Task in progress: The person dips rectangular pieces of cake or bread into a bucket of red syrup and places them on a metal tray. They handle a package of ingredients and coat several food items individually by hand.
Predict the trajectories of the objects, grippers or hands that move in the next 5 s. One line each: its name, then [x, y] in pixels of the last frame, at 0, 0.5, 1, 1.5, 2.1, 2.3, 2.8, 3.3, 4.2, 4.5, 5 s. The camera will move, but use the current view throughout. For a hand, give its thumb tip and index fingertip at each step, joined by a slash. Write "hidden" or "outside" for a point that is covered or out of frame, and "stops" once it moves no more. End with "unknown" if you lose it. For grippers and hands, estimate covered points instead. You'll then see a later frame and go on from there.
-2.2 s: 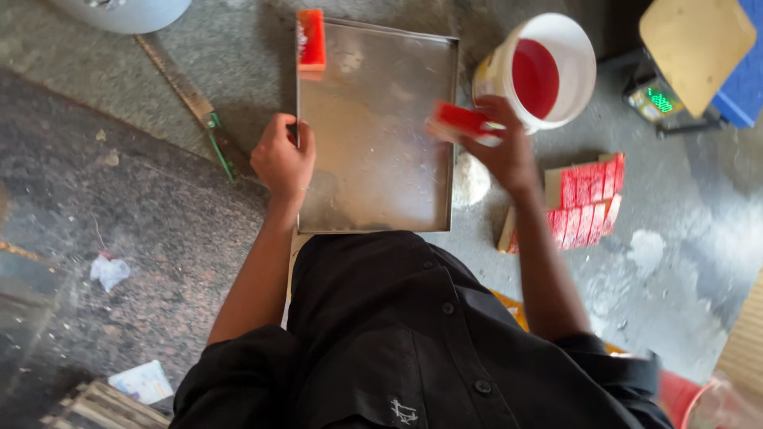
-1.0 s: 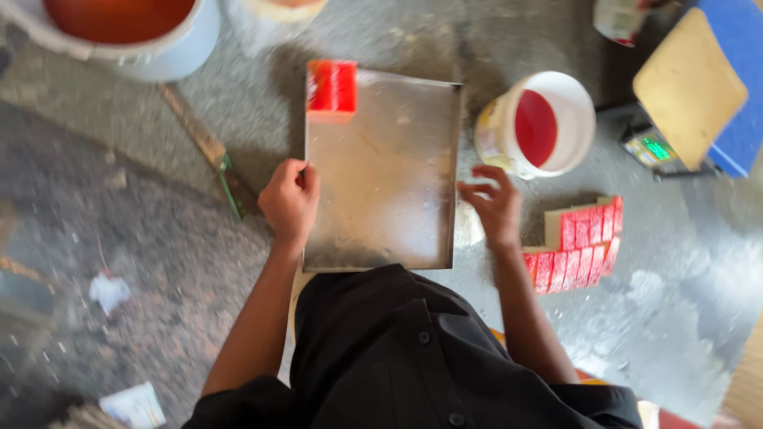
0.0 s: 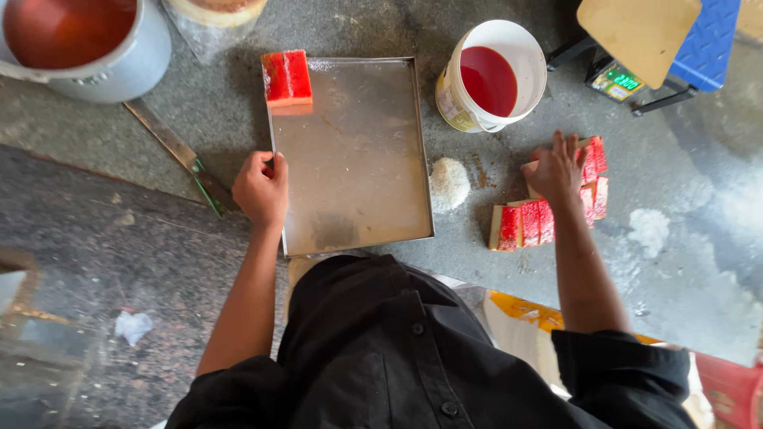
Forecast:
red-topped cake slice: [546, 174] [521, 183] [520, 83] [495, 79] [478, 81] [478, 81] [515, 58] [508, 71] [483, 113] [498, 122] [483, 100]
left hand: [280, 155]/[272, 160] [282, 161]/[274, 167] [281, 160]/[274, 168] [282, 160]/[273, 164] [284, 158]/[276, 166] [284, 158]/[276, 166] [282, 158]/[273, 163] [284, 160]/[274, 166] [287, 169]/[280, 175] stops
right hand: [526, 172]/[538, 158] [520, 191]/[529, 167] [548, 71]/[557, 53] [496, 74]/[521, 49] [476, 95]/[476, 86] [471, 102]/[480, 93] [517, 78]/[525, 44] [527, 60]/[533, 41] [503, 122]/[498, 95] [526, 127]/[528, 95] [524, 72]/[525, 55]

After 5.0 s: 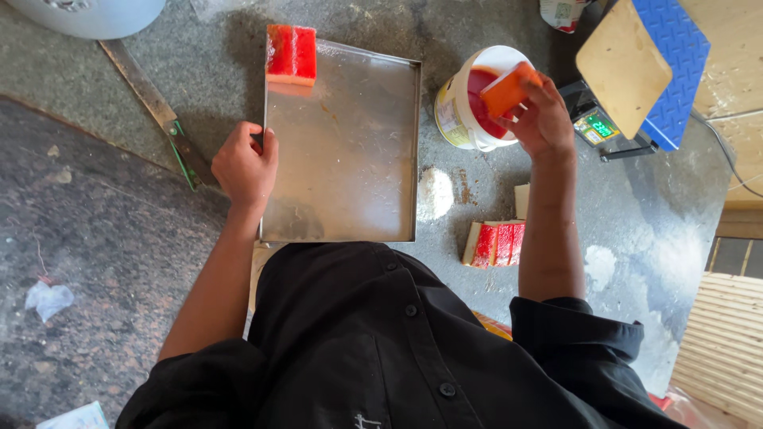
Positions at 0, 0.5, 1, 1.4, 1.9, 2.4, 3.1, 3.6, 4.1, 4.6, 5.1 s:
red-topped cake slice: [509, 91] [529, 84] [522, 102] [540, 90] [525, 97] [506, 111] [457, 175] [462, 184] [442, 190] [351, 93] [327, 44]
left hand: [270, 130]/[260, 135] [269, 129]/[260, 135] [269, 127]/[260, 133] [268, 127]/[257, 130] [264, 119]/[254, 122] [260, 120]/[248, 124] [262, 113]/[250, 117] [256, 112]/[245, 117] [253, 120]/[243, 126] [248, 125]/[241, 130] [239, 131]/[233, 137]
right hand: [521, 86]/[523, 72] [511, 94]/[539, 57] [504, 112]/[526, 76] [538, 90]/[571, 64] [539, 90]/[553, 83] [525, 101]/[533, 89] [446, 177]/[483, 157] [459, 190]/[486, 152] [456, 204]/[439, 166] [335, 109]/[379, 72] [322, 99]/[359, 57]

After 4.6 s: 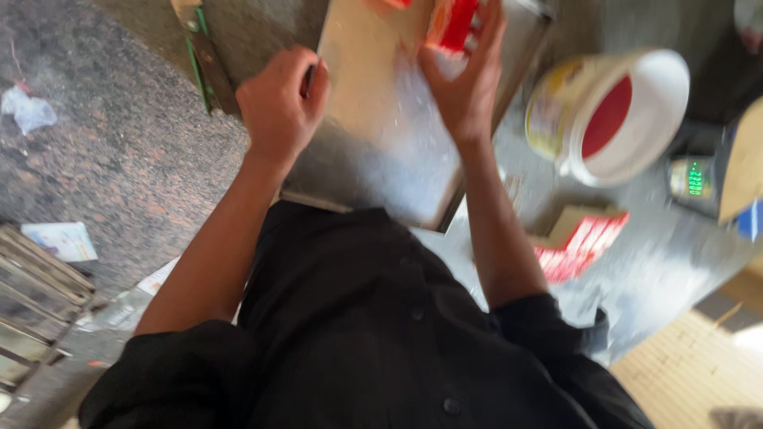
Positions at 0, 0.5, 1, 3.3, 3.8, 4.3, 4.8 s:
red-topped cake slice: [453, 24] outside stops
red-topped cake slice: [577, 230] [577, 230] [577, 230] hidden [733, 70] outside [740, 57]
left hand: [321, 58]/[312, 64] [310, 65]/[302, 72] [343, 47]/[332, 57] [346, 31]/[332, 43] [359, 37]/[343, 44] [359, 33]/[344, 38] [355, 30]/[339, 34]
right hand: [428, 44]/outside [415, 30]/outside [602, 150]/[604, 146] unknown

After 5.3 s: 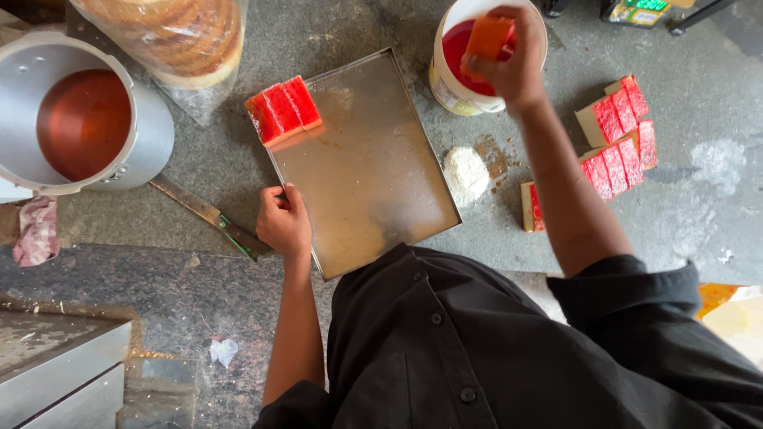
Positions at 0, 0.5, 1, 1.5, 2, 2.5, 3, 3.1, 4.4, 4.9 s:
red-topped cake slice: [486, 45] [482, 46] [501, 50] [503, 51] [498, 53] [496, 51] [498, 48] [499, 56] [481, 169] [461, 174]
left hand: [289, 185]/[284, 194] [290, 184]/[285, 192] [298, 185]/[292, 194] [297, 185]/[292, 195] [296, 188]/[290, 198] [295, 190]/[288, 199] [294, 191]/[288, 199] [296, 192]/[289, 199] [309, 191]/[299, 186] [307, 183]/[287, 177]
right hand: [468, 56]/[493, 17] [466, 62]/[484, 22] [509, 44]/[514, 17] [508, 51]/[513, 16] [499, 50]/[508, 10] [501, 51]/[500, 39] [503, 48]/[505, 18] [503, 50]/[503, 26] [473, 181]/[494, 146] [487, 171]/[455, 145]

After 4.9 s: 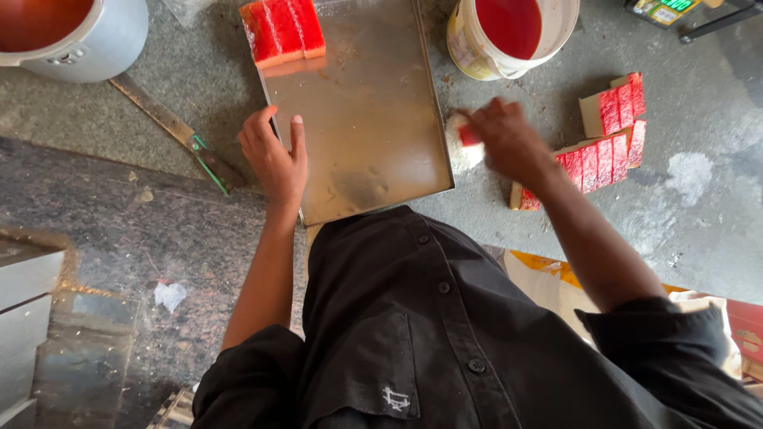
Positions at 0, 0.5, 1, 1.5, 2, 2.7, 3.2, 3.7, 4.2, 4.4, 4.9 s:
red-topped cake slice: [471, 133] [380, 60] [323, 11] [339, 6] stops
red-topped cake slice: [602, 112] [602, 112] [602, 112] [602, 112] [585, 110] outside [471, 14] [463, 1] [472, 0] outside outside
left hand: [296, 117]/[273, 107] [299, 124]/[274, 107] [294, 124]/[269, 105] [294, 116]/[267, 100] [298, 121]/[269, 101] [298, 119]/[266, 99] [290, 118]/[258, 99] [287, 115]/[259, 100] [292, 118]/[265, 102] [293, 116]/[266, 99] [298, 116]/[273, 99]
right hand: [490, 135]/[465, 101] [391, 79]/[399, 27] [334, 45]/outside [513, 103]/[517, 93] [567, 132]/[585, 93] [578, 21]/outside [456, 32]/[470, 22] [454, 27]/[471, 9] [457, 20]/[471, 2] outside outside

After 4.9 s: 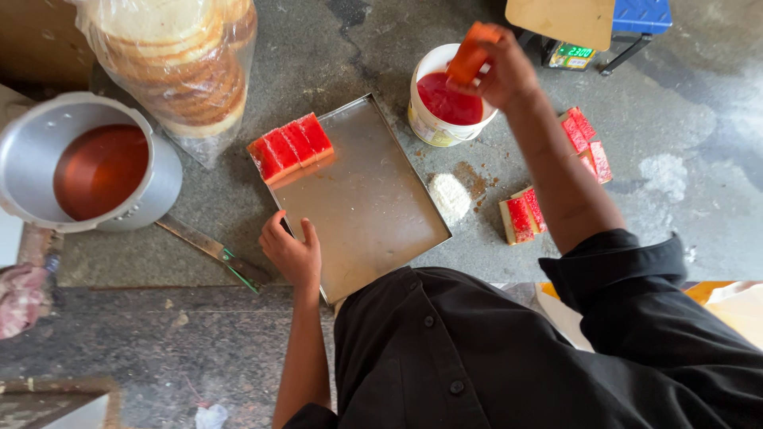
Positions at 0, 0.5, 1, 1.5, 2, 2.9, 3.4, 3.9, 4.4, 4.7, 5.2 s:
red-topped cake slice: [472, 54] [492, 28] [512, 67] [485, 188] [488, 194] [347, 133] [349, 122] stops
red-topped cake slice: [572, 133] [572, 133] [572, 133] [572, 133] [572, 133] [572, 133] [572, 133] [569, 147] [575, 85] [467, 81] [457, 101]
left hand: [304, 220]/[282, 211] [308, 221]/[288, 211] [313, 223]/[294, 214] [314, 223]/[297, 213] [313, 223]/[296, 213] [309, 225]/[291, 217] [309, 223]/[294, 215] [312, 212]/[299, 204] stops
right hand: [481, 40]/[484, 24] [479, 48]/[493, 11] [507, 77]/[525, 32] [481, 195]/[505, 156] [499, 203]/[498, 153] [355, 160]/[359, 120] [499, 170]/[502, 163] [559, 161]/[561, 142] [552, 107]/[570, 81] [459, 94]/[468, 66] [453, 126]/[466, 103]

